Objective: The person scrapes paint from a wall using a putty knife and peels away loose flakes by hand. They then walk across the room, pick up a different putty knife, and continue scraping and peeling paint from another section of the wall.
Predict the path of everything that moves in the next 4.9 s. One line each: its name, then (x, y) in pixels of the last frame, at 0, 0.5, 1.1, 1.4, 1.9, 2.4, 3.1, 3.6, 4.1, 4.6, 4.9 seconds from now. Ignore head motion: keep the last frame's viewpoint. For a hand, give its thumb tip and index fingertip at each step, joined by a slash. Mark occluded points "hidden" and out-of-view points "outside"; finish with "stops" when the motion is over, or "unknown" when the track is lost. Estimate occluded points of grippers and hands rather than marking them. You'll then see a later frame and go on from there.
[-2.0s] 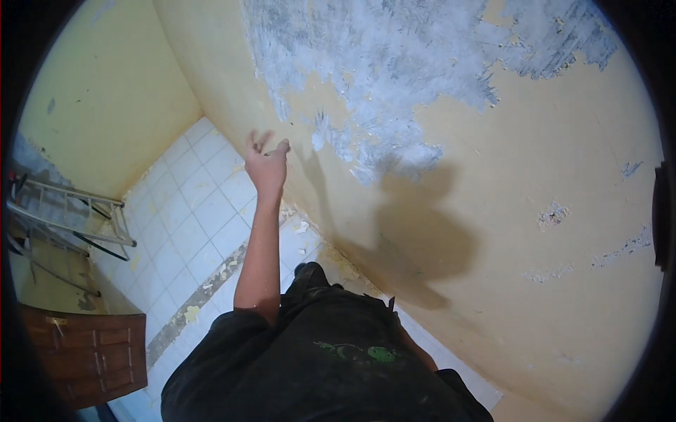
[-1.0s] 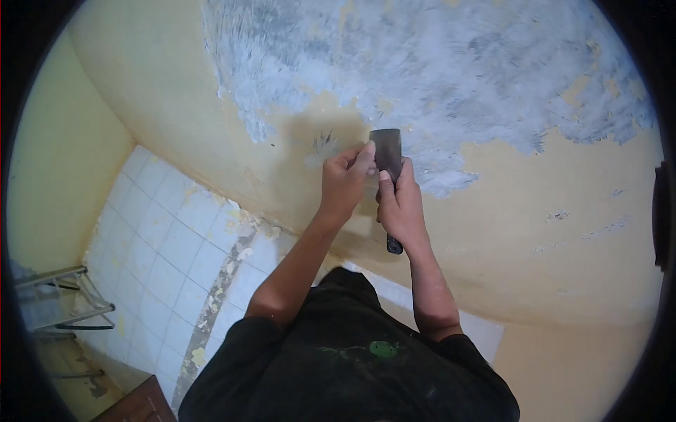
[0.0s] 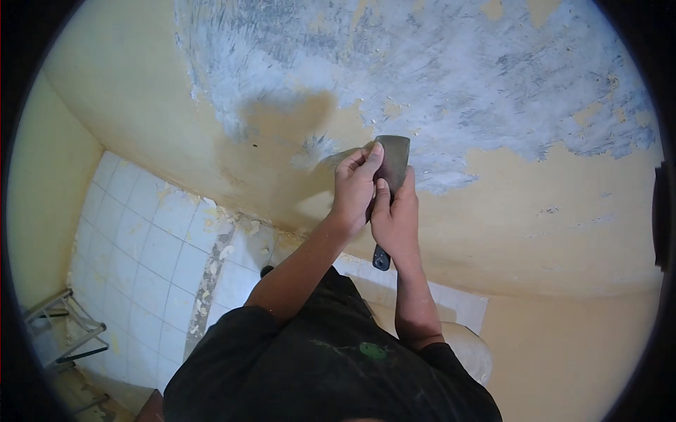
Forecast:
putty knife with black handle: (388, 198) (384, 194) (382, 200) (381, 197) (374, 229) (378, 257) (381, 198) (377, 193) stops
left hand: (377, 142)/(380, 160) (372, 142)/(376, 159) (372, 145)/(372, 166) (371, 139)/(371, 161) (368, 137)/(358, 144) (365, 130)/(359, 135) (373, 159)/(374, 173) (370, 152)/(372, 169) (369, 150)/(370, 168) (367, 142)/(371, 160) (369, 145)/(372, 162)
right hand: (383, 179)/(388, 172) (379, 178)/(382, 168) (377, 178)/(379, 169) (375, 175)/(377, 163) (367, 220)/(371, 211) (369, 247)/(373, 242) (382, 180)/(379, 180) (379, 174)/(382, 168) (374, 175)/(378, 164) (375, 174)/(375, 165) (378, 178)/(378, 169)

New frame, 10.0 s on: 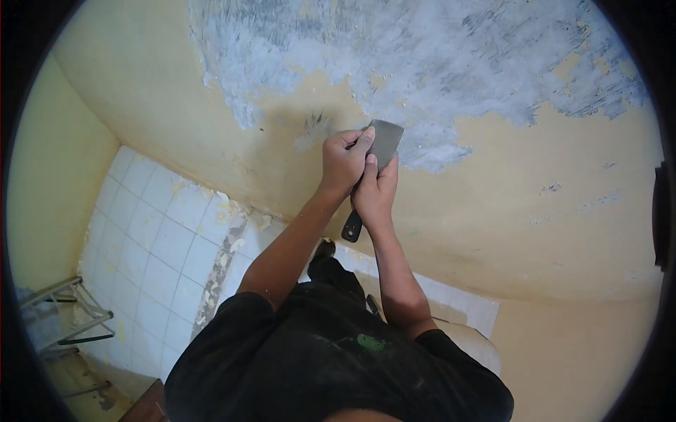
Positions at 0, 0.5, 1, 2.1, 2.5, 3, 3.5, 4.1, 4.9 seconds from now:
putty knife with black handle: (370, 178) (369, 175) (372, 166) (378, 163) (377, 176) stops
left hand: (369, 128)/(372, 143) (370, 127)/(371, 143) (370, 118)/(374, 134) (372, 111)/(377, 130) (371, 124)/(380, 136) (367, 121)/(375, 135) stops
right hand: (371, 155)/(371, 143) (372, 153)/(373, 144) (372, 145)/(374, 135) (378, 141)/(379, 128) (375, 156)/(375, 143) (375, 151)/(376, 140) stops

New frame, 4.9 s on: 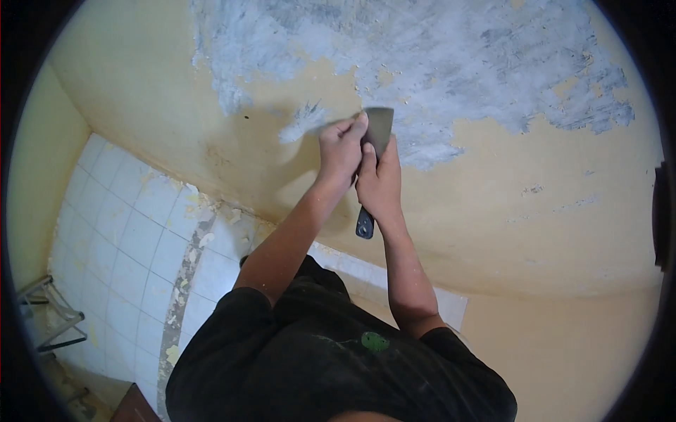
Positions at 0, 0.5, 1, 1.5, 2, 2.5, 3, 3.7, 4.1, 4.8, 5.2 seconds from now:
putty knife with black handle: (372, 170) (369, 158) (370, 168) (364, 245) (366, 153) (365, 153) (355, 146) (355, 148) (353, 145) (359, 147) (362, 136)
left hand: (363, 114)/(370, 131) (358, 102)/(367, 118) (345, 98)/(351, 113) (341, 89)/(332, 108) (365, 116)/(365, 131) (363, 109)/(362, 127) (355, 107)/(360, 119) (357, 100)/(364, 114) (354, 96)/(361, 110) (355, 96)/(364, 107) (358, 83)/(366, 97)
right hand: (370, 143)/(372, 134) (368, 134)/(367, 125) (363, 154)/(367, 144) (357, 232)/(360, 228) (370, 132)/(369, 129) (370, 126)/(372, 119) (359, 127)/(360, 116) (356, 125)/(361, 113) (354, 121)/(356, 112) (360, 123)/(361, 113) (363, 114)/(365, 104)

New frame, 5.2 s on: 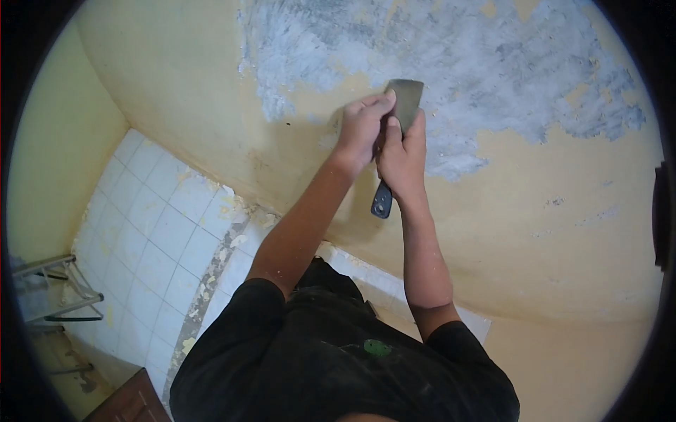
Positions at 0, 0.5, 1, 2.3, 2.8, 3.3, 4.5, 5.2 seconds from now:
putty knife with black handle: (394, 145) (369, 273) hidden (341, 247) (425, 206) (433, 185) stops
left hand: (391, 96)/(398, 109) (393, 99)/(371, 101) (387, 94)/(376, 104) (320, 36)/(291, 6) (361, 87)/(311, 14) (353, 88)/(314, 21) (350, 86)/(311, 23) (347, 108)/(320, 28)
right hand: (395, 125)/(397, 115) (362, 272)/(369, 265) (362, 293)/(370, 297) (354, 235)/(345, 234) (451, 198)/(451, 191) (466, 176)/(464, 172) (471, 174)/(467, 169) (466, 173)/(462, 171)

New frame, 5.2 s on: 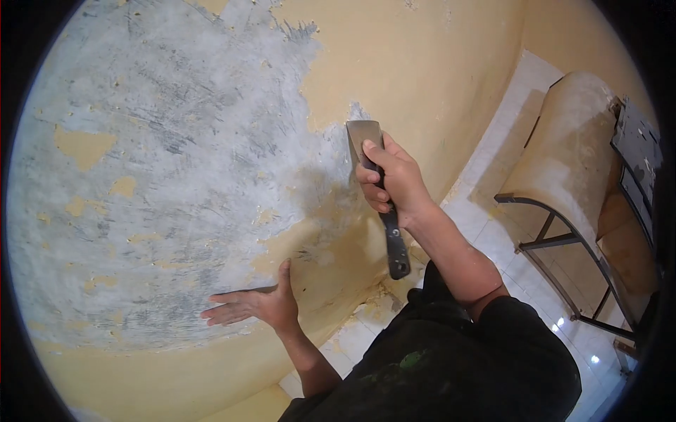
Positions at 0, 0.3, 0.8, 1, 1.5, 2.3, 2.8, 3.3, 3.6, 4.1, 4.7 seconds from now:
putty knife with black handle: (382, 194) (379, 193) (374, 193) (369, 210) (374, 198) (380, 197) (377, 189) (369, 190) (376, 168) (373, 135) (379, 137)
right hand: (366, 144)/(363, 146) (365, 140)/(361, 143) (360, 140)/(356, 142) (354, 151)/(350, 153) (362, 142)/(363, 152) (363, 138)/(364, 149) (364, 136)/(356, 138) (355, 140)/(348, 137) (365, 109)/(360, 108) (348, 62)/(342, 61) (345, 61)/(343, 62)

